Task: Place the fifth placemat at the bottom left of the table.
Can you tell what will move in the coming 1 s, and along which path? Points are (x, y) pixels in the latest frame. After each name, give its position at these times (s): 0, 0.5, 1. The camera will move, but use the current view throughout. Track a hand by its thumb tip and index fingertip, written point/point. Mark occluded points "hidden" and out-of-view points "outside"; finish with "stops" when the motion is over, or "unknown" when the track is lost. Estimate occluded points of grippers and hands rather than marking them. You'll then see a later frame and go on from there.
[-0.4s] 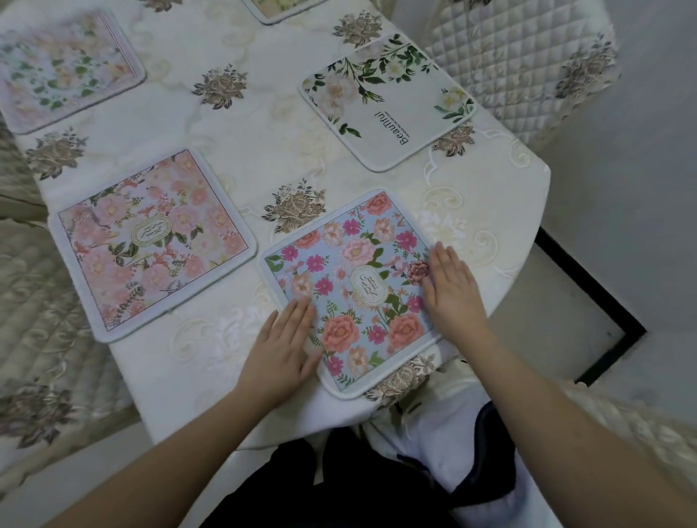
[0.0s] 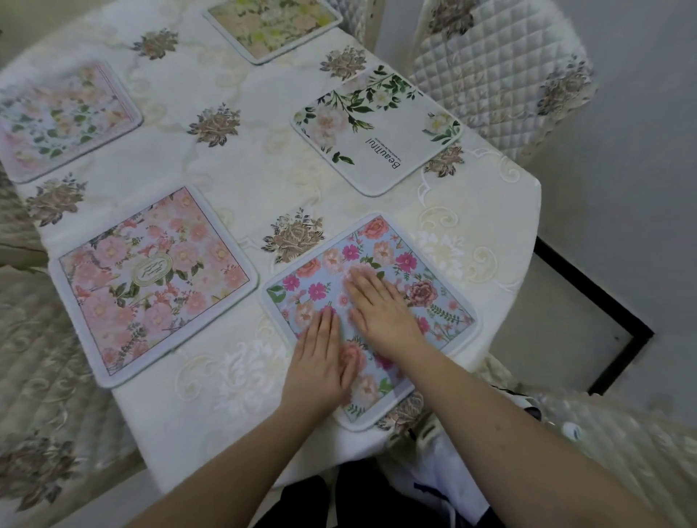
left hand: (351, 357)/(332, 322) (306, 331)/(282, 287) (300, 329)/(282, 283)
right hand: (352, 306)/(350, 278) (395, 287)/(414, 258) (425, 300)/(449, 274)

